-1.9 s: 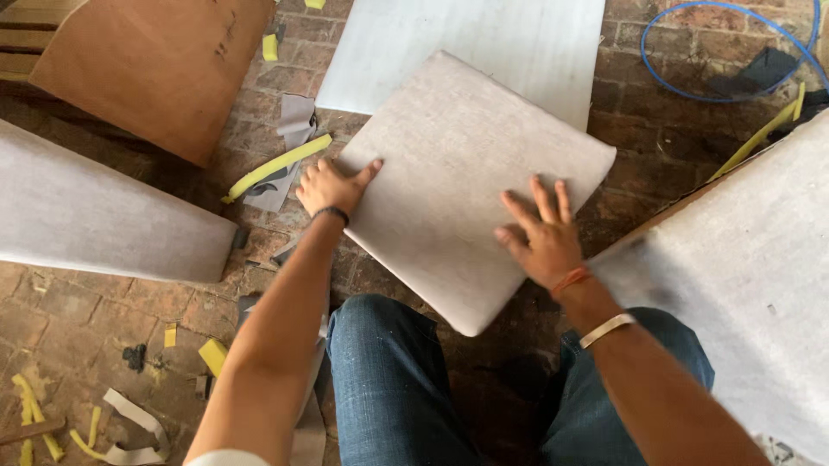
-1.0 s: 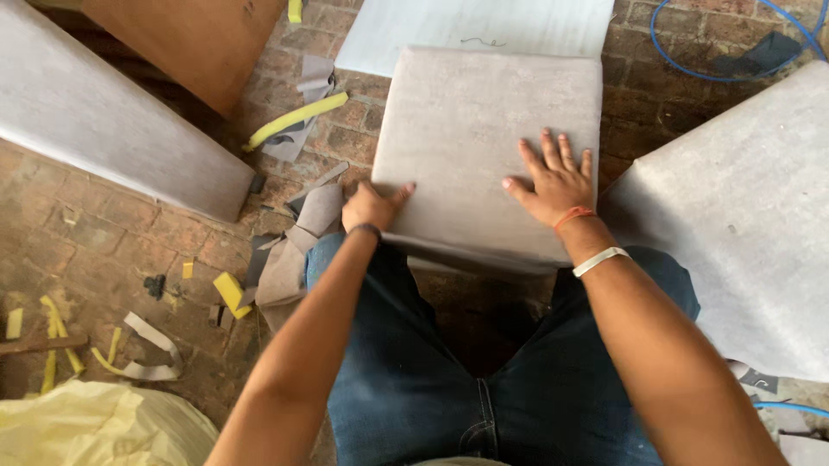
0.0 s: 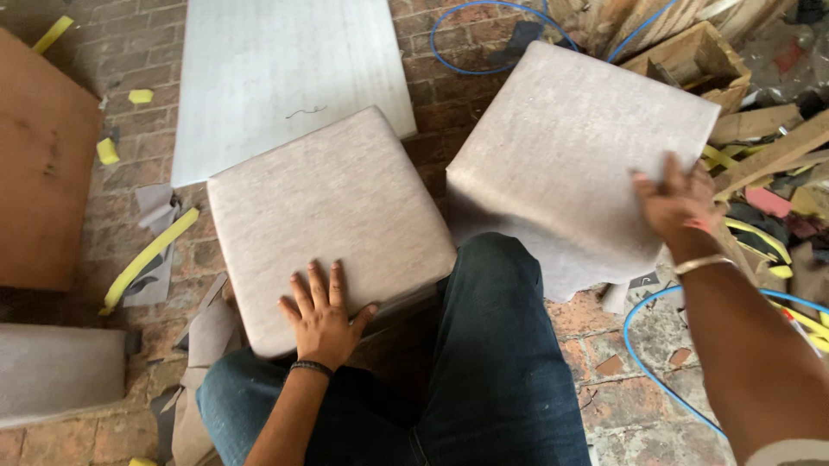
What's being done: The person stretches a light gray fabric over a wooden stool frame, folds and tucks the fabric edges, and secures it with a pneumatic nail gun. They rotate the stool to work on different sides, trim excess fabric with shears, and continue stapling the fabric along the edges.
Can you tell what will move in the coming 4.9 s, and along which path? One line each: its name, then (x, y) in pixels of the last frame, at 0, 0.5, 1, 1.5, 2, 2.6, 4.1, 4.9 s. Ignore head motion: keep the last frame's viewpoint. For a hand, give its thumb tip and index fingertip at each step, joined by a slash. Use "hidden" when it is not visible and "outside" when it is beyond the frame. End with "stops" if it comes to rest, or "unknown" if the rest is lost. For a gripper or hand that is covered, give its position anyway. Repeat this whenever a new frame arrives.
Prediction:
gray upholstered cube stool: (330, 227) (334, 226) (317, 218) (309, 308) stops
gray cube stool with bare wooden panel: (576, 162) (577, 169) (552, 108) outside (225, 63) (215, 40) (239, 13) (268, 22)
left hand: (375, 308)/(333, 262) (430, 299)/(393, 233) (419, 299)/(388, 231) (317, 191)/(370, 169) outside (59, 126)/(56, 68) (4, 315)/(51, 285) (158, 323)/(182, 307)
right hand: (638, 176)/(666, 158) (689, 159)/(651, 170) outside outside outside (181, 99)/outside outside outside

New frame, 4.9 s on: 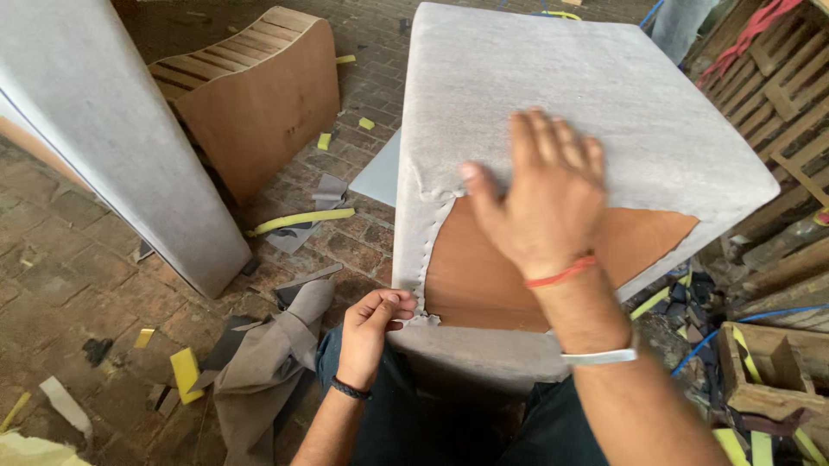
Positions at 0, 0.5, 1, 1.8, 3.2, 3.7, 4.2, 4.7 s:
gray cube stool with bare wooden panel: (557, 175) (519, 170) (625, 152) stops
loose light gray fabric piece: (266, 369) (266, 369) (266, 369) (263, 322) (582, 273) (596, 228) (577, 328) (567, 349)
left hand: (391, 298)/(407, 298) (371, 309)/(386, 308) (292, 351)/(298, 345) (224, 340)/(228, 324) (674, 218)/(714, 143) (452, 243)/(459, 216) (551, 162)/(533, 99) (493, 341)/(469, 323)
right hand: (473, 164)/(521, 120) (541, 134)/(580, 101) (303, 363)/(298, 330) (304, 383)/(307, 378) (681, 118)/(694, 96) (693, 119)/(699, 95) (699, 292)/(698, 230) (687, 307)/(710, 291)

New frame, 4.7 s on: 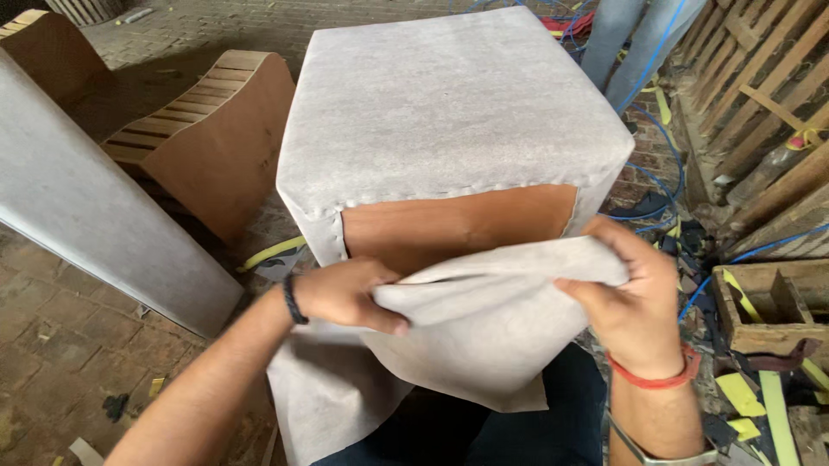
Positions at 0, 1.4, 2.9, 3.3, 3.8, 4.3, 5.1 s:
loose light gray fabric piece: (447, 330) (415, 287) (506, 322) (518, 316) (539, 317) (511, 310) (492, 330)
blue pneumatic nail gun: hidden hidden hidden hidden hidden outside (610, 267)
left hand: (402, 334)/(390, 321) (229, 208)/(218, 207) (558, 202)/(556, 153) (551, 200)/(551, 157) (550, 209)/(546, 166) (560, 194)/(558, 153) (548, 213)/(531, 166)
right hand: (556, 271)/(571, 253) (654, 205)/(681, 175) (606, 193)/(620, 183) (665, 216)/(684, 200) unknown

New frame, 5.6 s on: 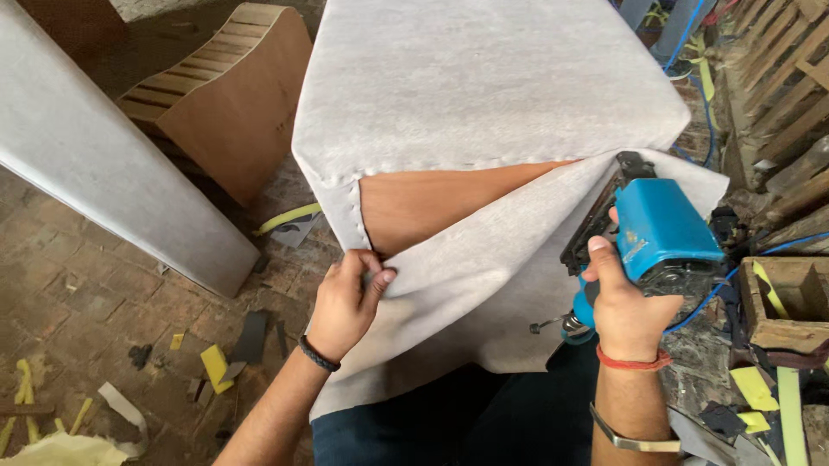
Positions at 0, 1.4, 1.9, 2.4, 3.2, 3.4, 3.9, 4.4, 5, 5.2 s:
loose light gray fabric piece: (486, 285) (436, 273) (442, 255) (451, 254) (477, 263) (477, 258) (463, 258) (446, 260) (424, 253) (421, 254)
blue pneumatic nail gun: (654, 239) (656, 222) (439, 258) (405, 245) (649, 258) (650, 252) (588, 258) (538, 254) (479, 251) (471, 247)
left hand: (394, 267)/(372, 257) (323, 212)/(312, 211) (324, 175)/(311, 172) (327, 179)/(317, 175) (494, 186)/(469, 99) (493, 186)/(468, 101) (493, 184)/(469, 99) (411, 191)/(412, 112) (369, 190)/(378, 123) (372, 190)/(382, 122)
right hand: (595, 241)/(631, 214) (596, 229)/(632, 203) (402, 281)/(422, 271) (369, 265)/(382, 269) (594, 264)/(623, 245) (596, 264)/(621, 236) (543, 263)/(562, 241) (496, 262)/(514, 241) (440, 261)/(459, 238) (429, 260)/(446, 241)

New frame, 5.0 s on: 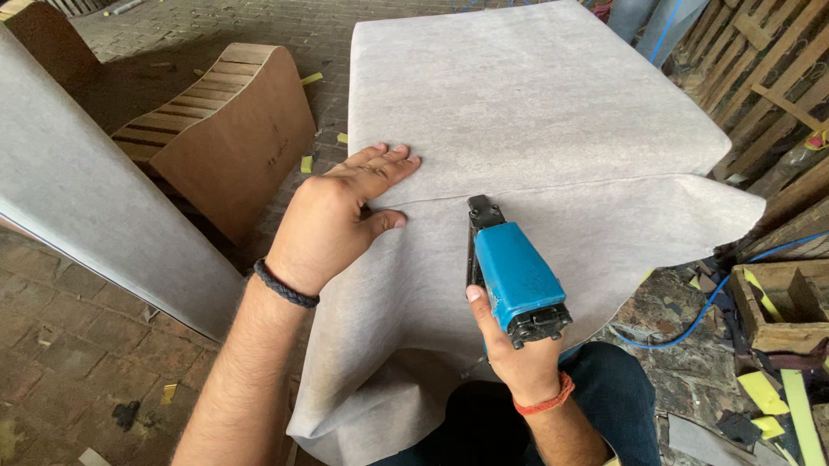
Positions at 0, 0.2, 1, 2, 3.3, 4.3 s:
gray cube stool with bare wooden panel: (525, 116) (525, 116) (525, 116) (525, 116) (516, 199) (477, 267)
loose light gray fabric piece: (466, 285) (463, 285) (491, 312) (446, 294) (511, 200) (480, 200)
blue pneumatic nail gun: (513, 278) (506, 275) (679, 309) hidden hidden hidden
left hand: (406, 226)/(417, 161) (409, 225)/(419, 160) (378, 222)/(406, 171) (531, 338)/(537, 298) (339, 123)/(323, 83) (252, 303)/(258, 300)
right hand: (475, 291)/(492, 266) (465, 291)/(480, 270) (675, 339)/(694, 294) unknown

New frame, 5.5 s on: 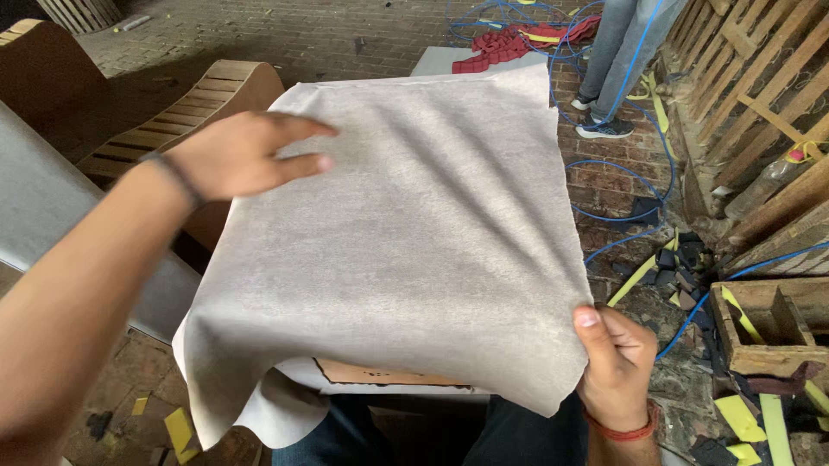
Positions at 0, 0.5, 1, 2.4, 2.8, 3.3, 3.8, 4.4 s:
loose light gray fabric piece: (395, 233) (395, 237) (391, 231) (408, 252) (410, 249) (414, 257) (413, 255) (407, 249)
left hand: (309, 170)/(313, 144) (507, 289)/(542, 219) (316, 332)/(366, 283) (528, 289)/(562, 282) (562, 291)/(549, 283) (567, 299)/(557, 299) (561, 300)/(560, 291) (553, 343)/(567, 255)
right hand: (585, 313)/(579, 347) (566, 322)/(562, 356) (573, 307)/(555, 329) (576, 345)/(548, 346) (563, 337)/(555, 338) (557, 339)/(545, 368) (560, 342)/(541, 366) (559, 338)/(541, 343)

